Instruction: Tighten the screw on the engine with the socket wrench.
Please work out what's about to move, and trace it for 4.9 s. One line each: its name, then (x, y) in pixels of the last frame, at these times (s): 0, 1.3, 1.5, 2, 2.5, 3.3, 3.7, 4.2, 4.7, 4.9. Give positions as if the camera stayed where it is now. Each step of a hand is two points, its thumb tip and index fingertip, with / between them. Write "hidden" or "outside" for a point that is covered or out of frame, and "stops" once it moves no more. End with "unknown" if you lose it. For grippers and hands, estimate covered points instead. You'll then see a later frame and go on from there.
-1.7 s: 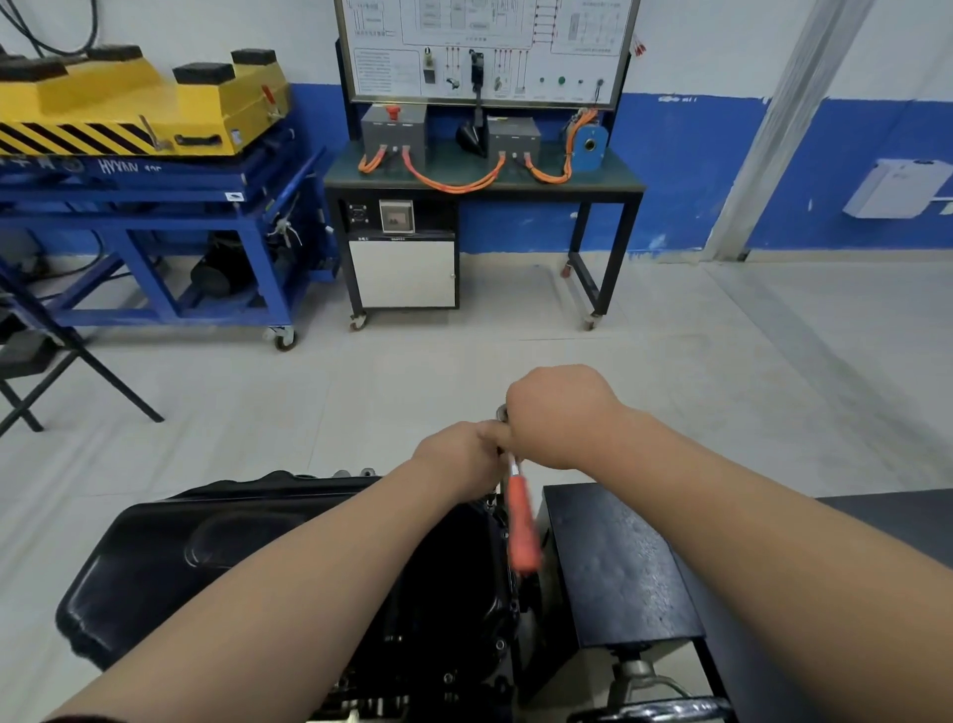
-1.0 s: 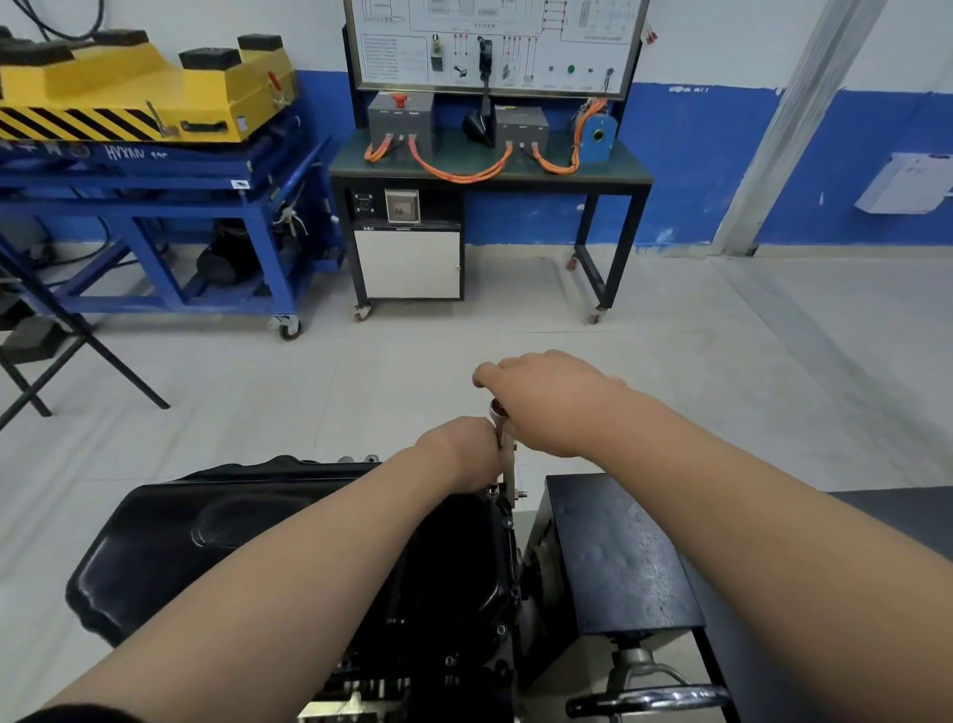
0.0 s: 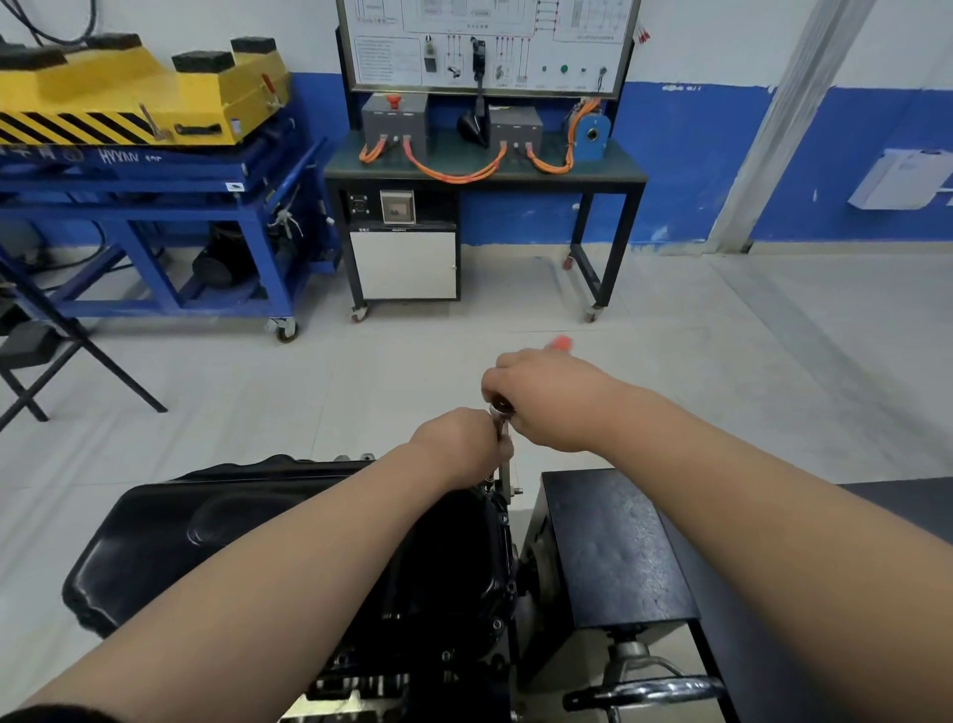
socket wrench with red handle: (518, 388) (549, 455) (503, 413) (502, 407) (542, 459) (505, 405) (513, 390) (497, 408) (504, 407) (544, 452)
right hand: (507, 408)/(492, 400) (487, 414)/(512, 407) (490, 411)/(497, 398) (484, 408)/(502, 391) (485, 418)/(521, 409) (498, 407)/(495, 400) (502, 417)/(483, 405) (488, 407)/(465, 377) (480, 404)/(479, 377) (478, 409)/(481, 382)

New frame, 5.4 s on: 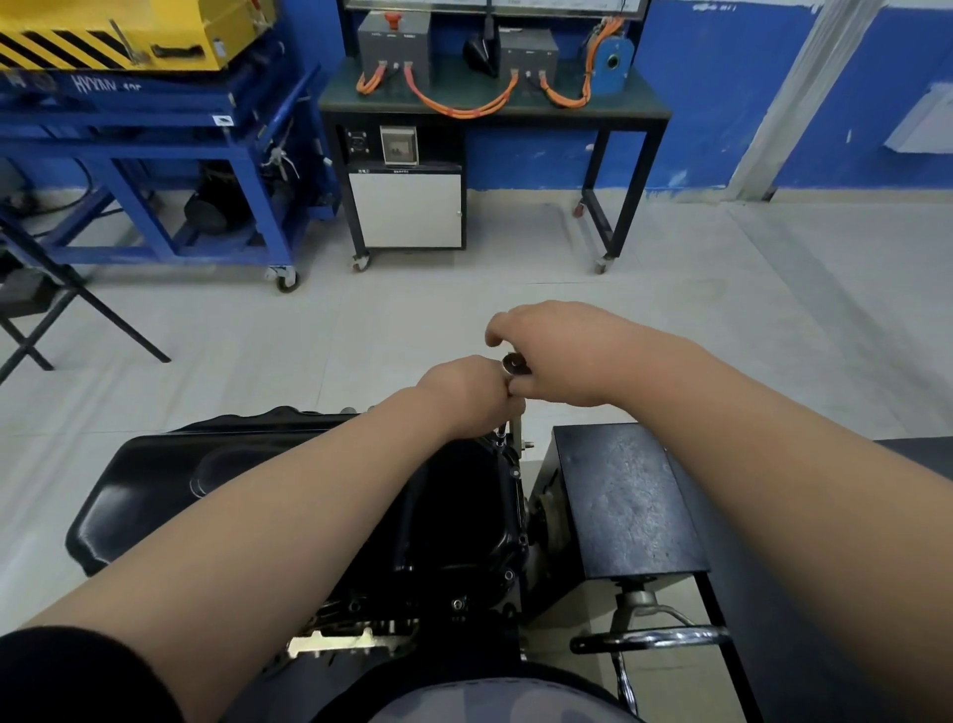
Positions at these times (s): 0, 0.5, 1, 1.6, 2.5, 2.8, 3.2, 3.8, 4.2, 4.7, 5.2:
socket wrench with red handle: (518, 365) (520, 365) (532, 350) (554, 415) (511, 364) (535, 364) (559, 429) (515, 382) (523, 362) (511, 386) (572, 367)
handful of small metal screws: hidden hidden hidden hidden hidden hidden hidden hidden (451, 411) (438, 409) (425, 406)
left hand: (514, 387)/(494, 400) (510, 389)/(498, 405) (514, 384)/(492, 407) (520, 388)/(492, 408) (514, 389)/(486, 411) (513, 391)/(494, 407) (504, 397)/(476, 422) (522, 414)/(494, 410) (480, 408)/(460, 422) (450, 370)/(453, 406) (434, 395)/(445, 388)
right hand: (502, 375)/(486, 337) (505, 374)/(516, 360) (516, 368)/(509, 361) (507, 358)/(554, 362) (495, 364)/(528, 370) (525, 380)/(509, 375) (497, 373)/(513, 366) (500, 381)/(522, 375) (504, 380)/(501, 369) (503, 378)/(527, 379) (507, 364)/(507, 356)

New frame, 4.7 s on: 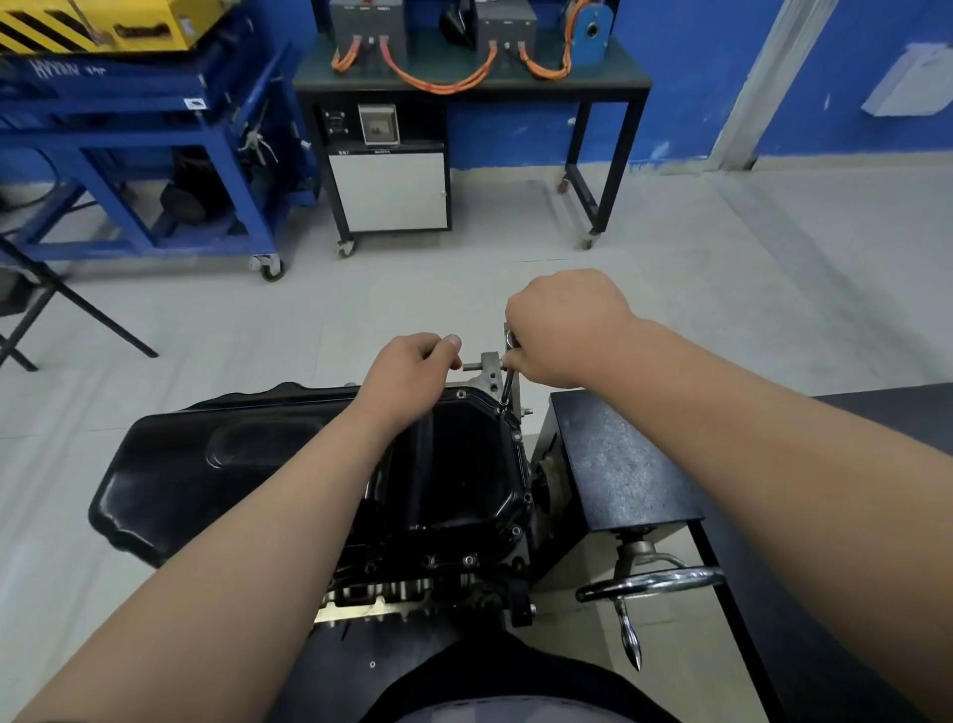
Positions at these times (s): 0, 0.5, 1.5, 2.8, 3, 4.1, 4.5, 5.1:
socket wrench with red handle: (512, 346) (570, 325) (539, 329) (450, 313) (450, 311) (497, 309) (534, 337) (468, 352)
handful of small metal screws: (441, 375) (428, 373) (440, 350) (417, 346) (414, 345) (423, 377) (429, 378) hidden
left hand: (451, 335)/(456, 371) (436, 362)/(447, 354) (457, 323)/(454, 339) (445, 300)/(436, 320) (447, 306)/(433, 321) (461, 353)/(456, 359) (457, 378)/(458, 370) (450, 392)/(450, 395)
right hand: (504, 339)/(528, 338) (507, 325)/(507, 318) (454, 314)/(466, 322) (447, 296)/(458, 302) (444, 295)/(456, 299) (494, 269)/(495, 271) (463, 317)/(460, 308) (460, 301)/(461, 299)

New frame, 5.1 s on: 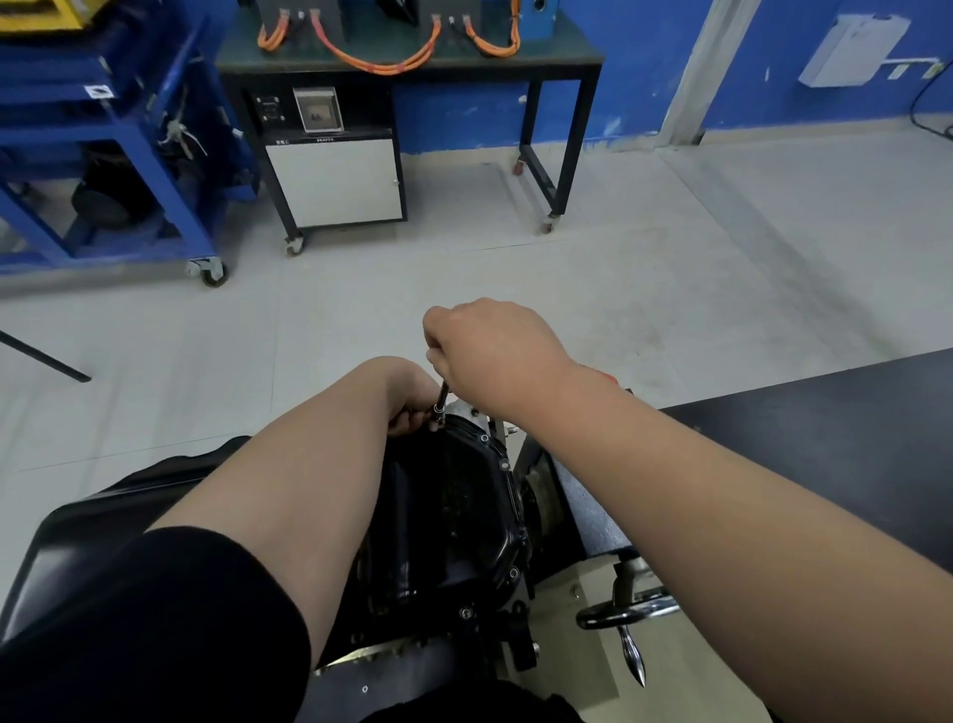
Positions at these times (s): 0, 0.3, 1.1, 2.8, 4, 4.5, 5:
socket wrench with red handle: (447, 385) (452, 387) (431, 399) (481, 325) (493, 337) (425, 379) (457, 366)
left hand: (428, 423)/(429, 430) (436, 419)/(435, 429) (416, 414)/(412, 408) (437, 417)/(435, 427) (428, 423)/(429, 429) unknown
right hand: (436, 336)/(436, 332) (439, 333)/(442, 330) (413, 361)/(393, 345) (426, 367)/(451, 371) (429, 378)/(439, 366) (432, 371)/(451, 376) (435, 380)/(467, 363)

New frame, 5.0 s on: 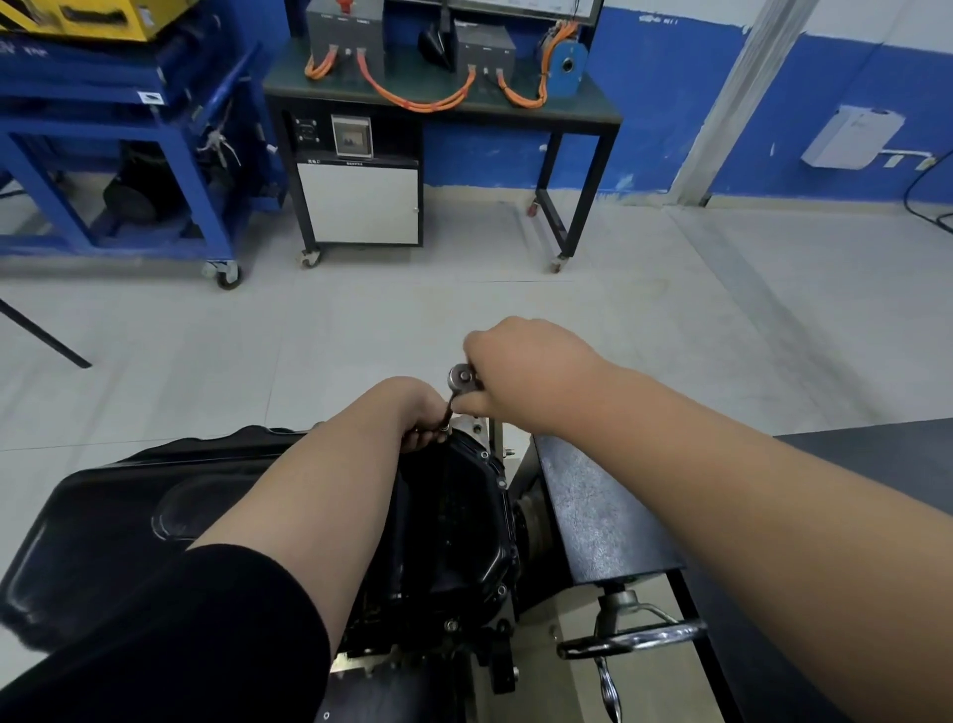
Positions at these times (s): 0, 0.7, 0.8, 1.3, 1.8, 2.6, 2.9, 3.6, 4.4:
socket wrench with red handle: (468, 380) (448, 393) (449, 399) (502, 356) (430, 362) (435, 378) (443, 350) (449, 340) (450, 346)
left hand: (436, 429)/(435, 438) (442, 436)/(434, 434) (438, 437)/(432, 434) (432, 425)/(433, 439) (440, 414)/(442, 408) (461, 393)/(429, 411) (453, 383)/(429, 409) (452, 382)/(441, 400) (423, 409)/(438, 417)
right hand: (450, 387)/(482, 375) (437, 386)/(478, 392) (448, 388)/(473, 401) (442, 376)/(436, 370) (427, 360)/(398, 356) (445, 351)/(434, 346) (427, 368)/(452, 355) (444, 340)/(475, 339) (431, 346)/(474, 348)

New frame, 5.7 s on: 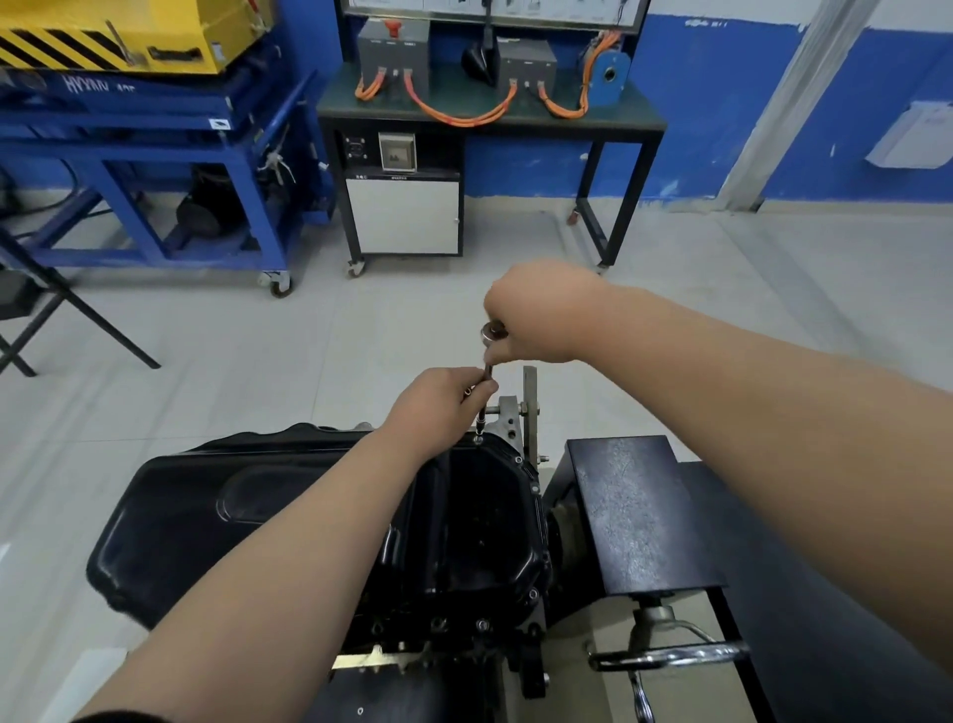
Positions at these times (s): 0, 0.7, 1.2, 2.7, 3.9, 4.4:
socket wrench with red handle: (494, 334) (490, 360) (494, 349) (540, 412) (487, 345) (479, 348)
left hand: (490, 380)/(477, 407) (496, 391)/(497, 404) (496, 392)/(486, 408) (495, 386)/(499, 400) (487, 374)/(476, 402) (484, 383)/(487, 388)
right hand: (486, 343)/(518, 333) (487, 363)/(507, 360) (494, 354)/(502, 349) (484, 354)/(519, 360) (478, 340)/(506, 343) (467, 340)/(506, 346)

